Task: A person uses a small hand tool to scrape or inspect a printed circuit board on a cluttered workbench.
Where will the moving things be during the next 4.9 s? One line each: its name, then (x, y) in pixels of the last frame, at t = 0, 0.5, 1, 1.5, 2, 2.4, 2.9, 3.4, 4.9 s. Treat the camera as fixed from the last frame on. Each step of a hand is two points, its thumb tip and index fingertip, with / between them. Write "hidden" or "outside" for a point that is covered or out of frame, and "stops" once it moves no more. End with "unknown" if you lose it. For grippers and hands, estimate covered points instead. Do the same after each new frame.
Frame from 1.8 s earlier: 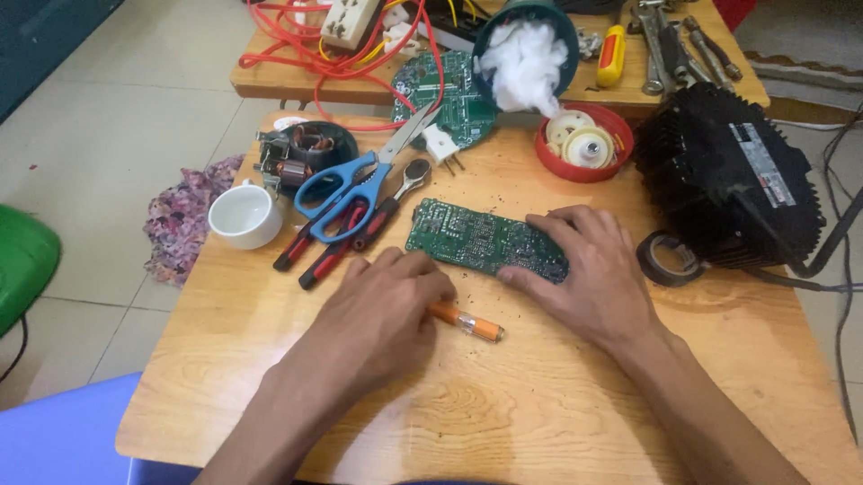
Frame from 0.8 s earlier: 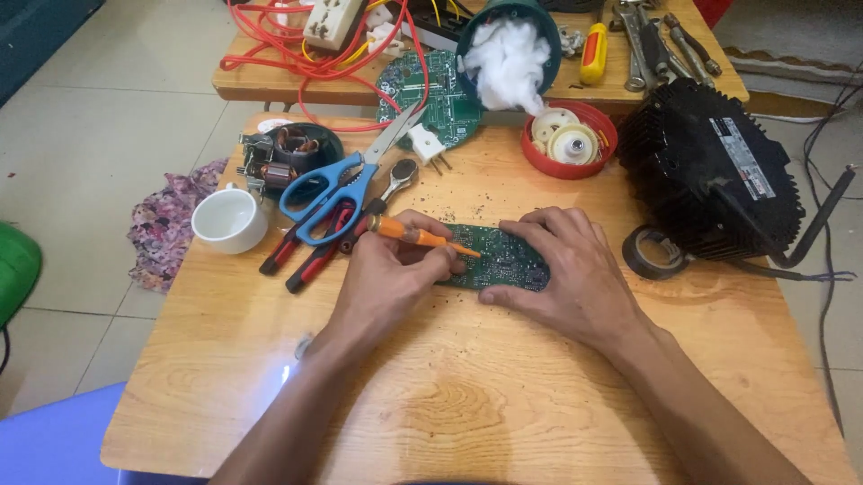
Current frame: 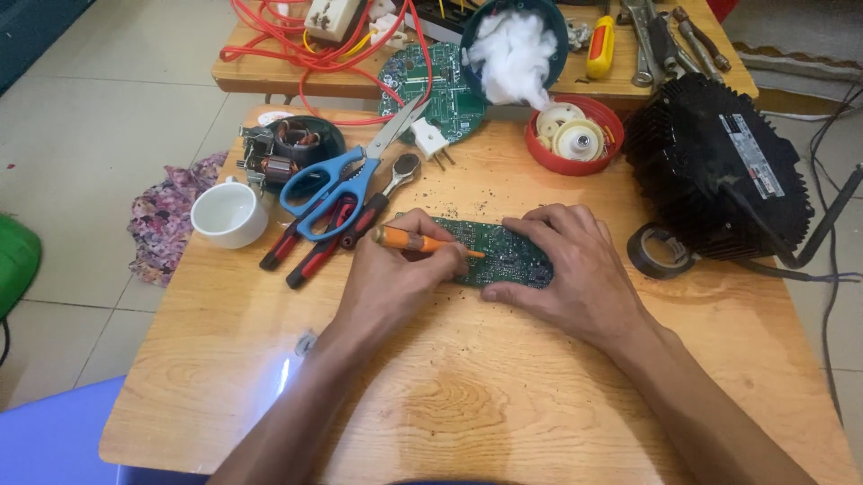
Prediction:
small orange screwdriver: (426, 244) (422, 235) (427, 235) (436, 236) (426, 246) (448, 291) (449, 294) (462, 325) (458, 307)
left hand: (461, 254)/(458, 249) (462, 244)/(459, 245) (469, 247)/(461, 244) (467, 249)/(464, 246) (467, 255)/(460, 253) (482, 281)/(472, 281) (484, 278)/(472, 288) (474, 326)/(489, 286) (488, 298)/(489, 279)

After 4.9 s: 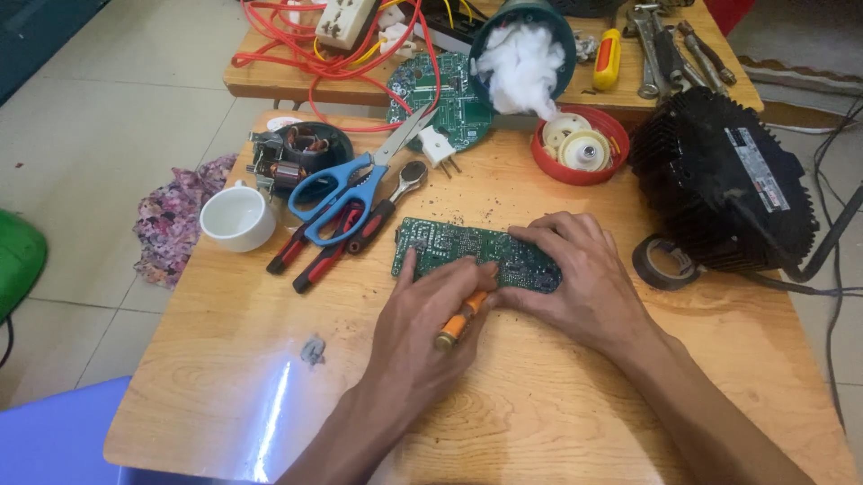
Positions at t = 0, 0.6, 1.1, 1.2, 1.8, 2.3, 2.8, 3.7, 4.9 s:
small orange screwdriver: (464, 314) (463, 314) (441, 270) (438, 270) (447, 285) (441, 269) (454, 186) (464, 213) (475, 230)
rectangular green circuit board: (476, 253) (476, 252) (482, 254) (482, 254) (480, 254) (476, 243) (493, 217) (507, 211) (504, 210)
left hand: (494, 305)/(496, 286) (496, 303)/(491, 297) (482, 269)/(472, 278) (476, 268)/(474, 275) (475, 284)/(482, 280) (474, 275)/(476, 260) (492, 184)/(489, 169) (496, 221)/(488, 214) (503, 230)/(503, 223)
right hand: (495, 297)/(510, 233) (494, 295)/(510, 233) (491, 301)/(509, 233) (492, 302)/(510, 232) (491, 303)/(509, 233) (484, 287)/(503, 220) (496, 248)/(526, 189) (497, 244)/(531, 185) (503, 245)/(532, 183)

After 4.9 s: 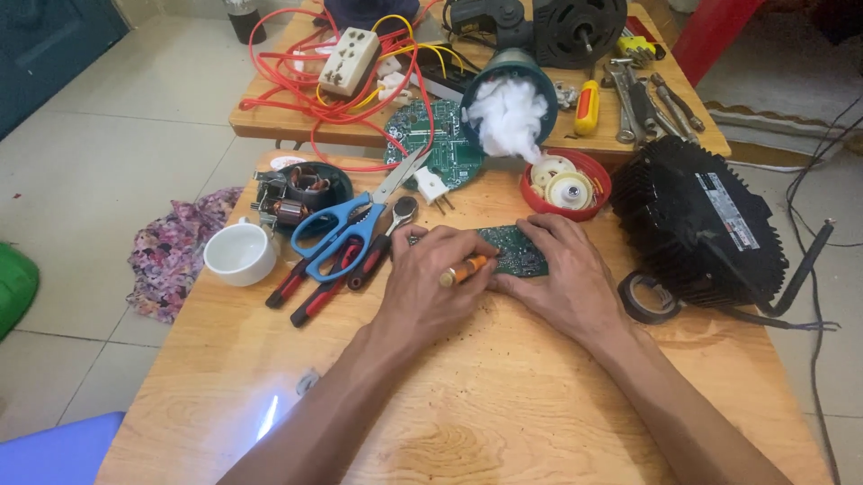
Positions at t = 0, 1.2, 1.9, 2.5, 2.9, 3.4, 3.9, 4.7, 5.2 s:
small orange screwdriver: (467, 268) (518, 322) (515, 329) (509, 321) (504, 329) (432, 245) (437, 254) stops
rectangular green circuit board: (494, 248) (472, 249) (472, 249) (474, 244) (473, 243) (483, 263) stops
left hand: (493, 269)/(492, 262) (501, 308)/(515, 289) (499, 311)/(511, 294) (499, 309)/(506, 286) (491, 294)/(502, 292) (474, 239)/(470, 244) (471, 261)/(475, 263) (471, 255)/(472, 254) (474, 260)/(478, 253)
right hand: (494, 281)/(520, 223) (514, 281)/(538, 241) (512, 282)/(537, 241) (509, 285)/(538, 239) (508, 284)/(539, 240) (488, 295)/(515, 243) (484, 296)/(506, 241) stops

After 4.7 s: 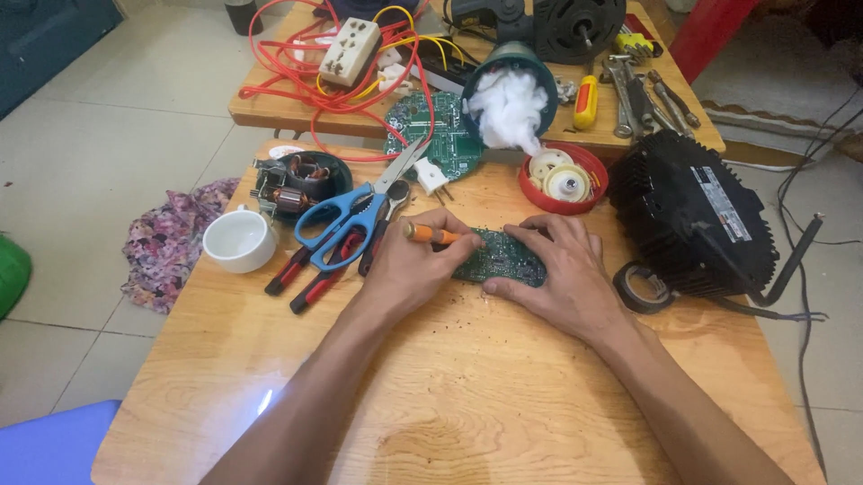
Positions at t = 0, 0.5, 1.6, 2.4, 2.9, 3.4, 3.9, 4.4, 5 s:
small orange screwdriver: (440, 237) (444, 241) (443, 244) (442, 242) (437, 237) (438, 241) (438, 234) (448, 230) (400, 208)
left hand: (473, 241)/(474, 241) (476, 246)/(480, 239) (478, 251)/(479, 244) (473, 251)/(477, 249) (469, 245)/(472, 243) (468, 244)/(474, 238) (468, 233)/(468, 235) (483, 229)/(470, 245) (437, 187)/(437, 223)
right hand: (484, 286)/(507, 232) (485, 286)/(506, 233) (486, 286)/(508, 232) (486, 287)/(508, 232) (485, 285)/(509, 232) (485, 287)/(509, 233) (484, 285)/(508, 232) (485, 284)/(509, 230) (494, 289)/(482, 250)

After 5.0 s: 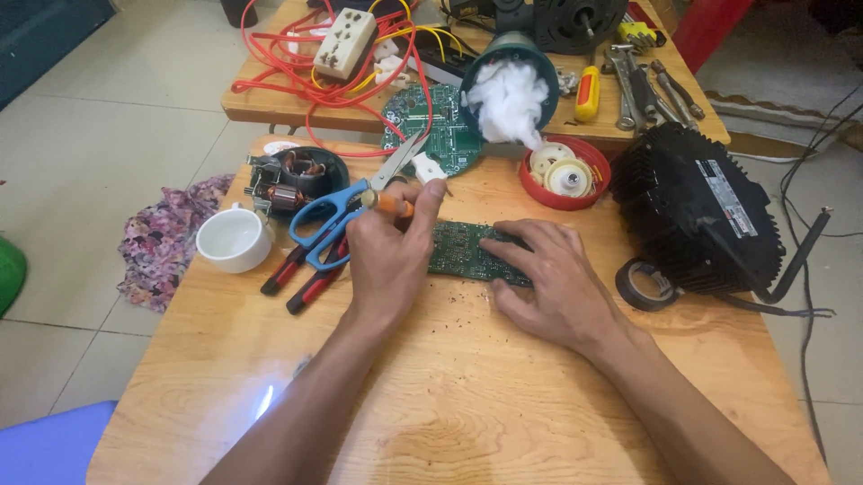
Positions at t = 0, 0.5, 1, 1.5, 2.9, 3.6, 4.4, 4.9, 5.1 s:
small orange screwdriver: (396, 206) (412, 210) (430, 206) (426, 247) (476, 310) (476, 318) (487, 323) (414, 273) (412, 280)
rectangular green circuit board: (472, 252) (482, 254) (481, 272) (477, 277) (482, 262) (484, 265) (485, 268) (476, 283) (472, 284)
left hand: (435, 184)/(435, 221) (437, 197)/(437, 188) (452, 209)/(438, 228) (469, 242)/(466, 246) (481, 284)/(466, 291) (483, 284)/(467, 295) (483, 285)/(474, 296) (452, 267)/(450, 262) (452, 276)/(453, 265)
right hand: (495, 288)/(482, 247) (517, 275)/(486, 265) (508, 279)/(480, 272) (473, 281)/(495, 219) (475, 284)/(497, 226) (483, 280)/(501, 228) (491, 289)/(504, 230) (443, 291)/(498, 226) (441, 297)/(494, 228)

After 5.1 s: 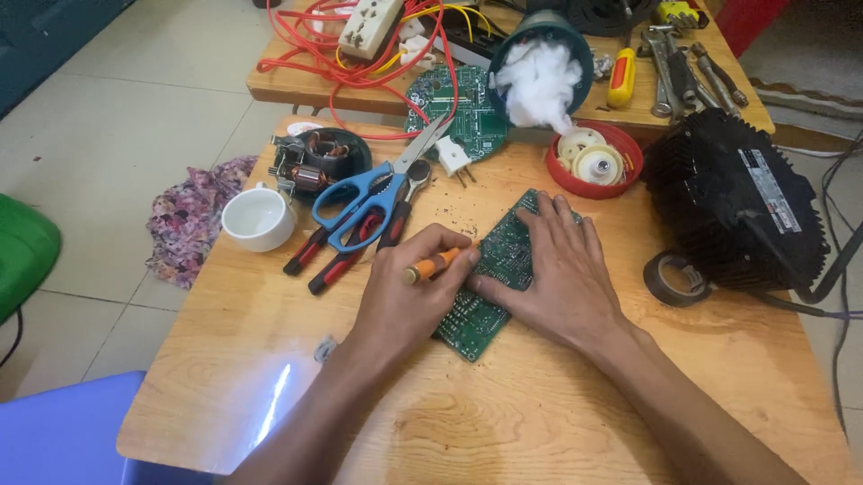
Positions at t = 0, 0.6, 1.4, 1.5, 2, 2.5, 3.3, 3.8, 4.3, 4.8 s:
small orange screwdriver: (437, 264) (458, 279) (435, 233) (427, 231) (425, 246) (420, 249) (416, 247) (417, 251) (431, 257) (420, 253)
rectangular green circuit board: (496, 271) (504, 274) (500, 273) (503, 275) (522, 278) stops
left hand: (478, 261)/(479, 251) (489, 267)/(484, 256) (485, 252)/(484, 243) (467, 240)/(460, 229) (471, 261)/(465, 243) (459, 265)/(468, 245) (461, 266)/(466, 249) (458, 269)/(468, 250) (471, 277)/(484, 257) (461, 268)/(473, 247)
right hand: (464, 283)/(520, 215) (471, 293)/(518, 217) (470, 290)/(518, 214) (474, 297)/(511, 217) (486, 293)/(510, 212) (483, 294)/(517, 207) stops

